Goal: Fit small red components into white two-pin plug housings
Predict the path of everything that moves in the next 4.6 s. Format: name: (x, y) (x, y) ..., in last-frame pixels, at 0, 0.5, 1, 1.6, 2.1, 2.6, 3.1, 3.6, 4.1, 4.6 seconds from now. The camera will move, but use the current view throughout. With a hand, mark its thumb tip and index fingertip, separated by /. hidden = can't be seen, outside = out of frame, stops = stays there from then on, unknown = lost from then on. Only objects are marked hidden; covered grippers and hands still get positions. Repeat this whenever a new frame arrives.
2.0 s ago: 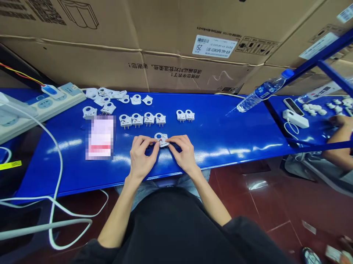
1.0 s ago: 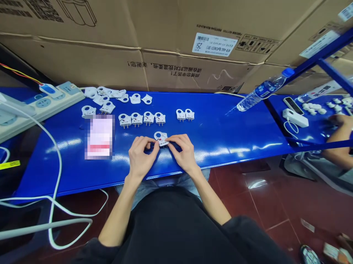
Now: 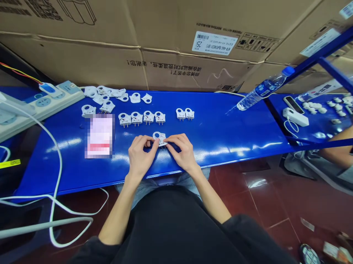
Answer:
white two-pin plug housing: (160, 138) (164, 132) (170, 115) stops
white two-pin plug housing: (180, 114) (180, 114) (180, 114) (178, 123) (165, 140) stops
small red component: hidden (155, 145) (155, 145) (155, 145) (157, 144) (158, 142) (157, 141) (157, 139) (156, 137) (161, 138)
left hand: (157, 139)/(156, 143) (152, 137)/(152, 142) (147, 138)/(145, 133) (145, 142)/(148, 138) (157, 145)/(159, 141) (158, 141)/(159, 142) (155, 140)/(156, 138) (154, 138)/(156, 137) (154, 139)/(158, 137) (159, 141)/(162, 138)
right hand: (167, 143)/(163, 142) (171, 138)/(168, 136) (175, 118)/(173, 115) (183, 131)/(179, 125) (169, 145)/(166, 141) (170, 145)/(167, 140) (170, 145)/(168, 137) (170, 145)/(168, 137) (170, 145)/(168, 138) (169, 146)/(167, 142)

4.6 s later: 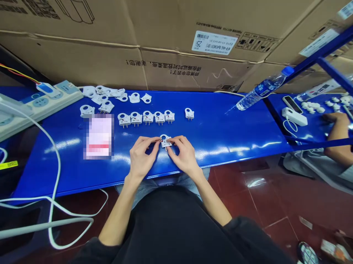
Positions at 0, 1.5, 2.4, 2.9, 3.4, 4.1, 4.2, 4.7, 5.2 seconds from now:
white two-pin plug housing: (165, 141) (164, 140) (165, 139) (164, 140) (164, 140) (178, 127) (181, 119) (178, 114) (178, 114)
white two-pin plug housing: (189, 113) (189, 113) (189, 113) (189, 113) (189, 113) (189, 113) (189, 113) (187, 113) (187, 129)
left hand: (159, 141)/(162, 138) (159, 142)/(160, 141) (160, 142)/(160, 142) (161, 142)/(159, 143) (161, 142)/(159, 144) (153, 141)/(155, 141) (150, 141)/(154, 141) (147, 143)/(154, 142) (151, 145)/(152, 145)
right hand: (168, 146)/(166, 142) (168, 146)/(165, 144) (168, 146)/(165, 144) (168, 147)/(164, 145) (167, 148)/(164, 145) (181, 133)/(179, 131) (184, 125)/(182, 123) (184, 116)/(182, 111) (190, 135)/(187, 131)

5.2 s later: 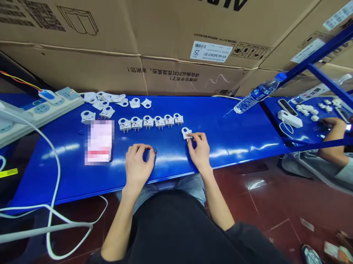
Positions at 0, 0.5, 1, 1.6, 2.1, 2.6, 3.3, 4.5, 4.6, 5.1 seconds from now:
white two-pin plug housing: (186, 133) (168, 143) (165, 145) (165, 145) (164, 146) (163, 146) (164, 145) stops
left hand: (151, 149)/(152, 150) (152, 150)/(152, 151) (158, 147)/(159, 147) (158, 149)/(160, 149) (160, 147)/(158, 144) (159, 149)/(157, 149) (158, 148)/(158, 147) stops
right hand: (190, 139)/(187, 135) (170, 149)/(166, 146) (168, 151)/(166, 142) (168, 150)/(166, 143) (166, 152)/(164, 145) (167, 153)/(166, 153) (168, 151)/(167, 153) stops

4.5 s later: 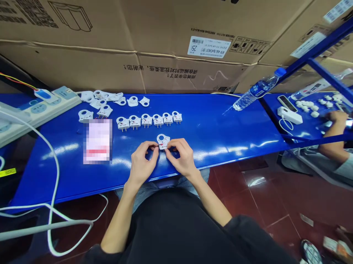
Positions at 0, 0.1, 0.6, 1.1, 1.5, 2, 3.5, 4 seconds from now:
white two-pin plug housing: (163, 142) (163, 141) (163, 141) (162, 141) (161, 141) (161, 142) (176, 133) (186, 116)
right hand: (168, 148)/(167, 149) (168, 148)/(167, 149) (168, 148)/(166, 149) (167, 148)/(164, 151) (167, 149)/(164, 152) (166, 150)/(163, 152) (180, 140)/(180, 142) (192, 119)/(191, 118)

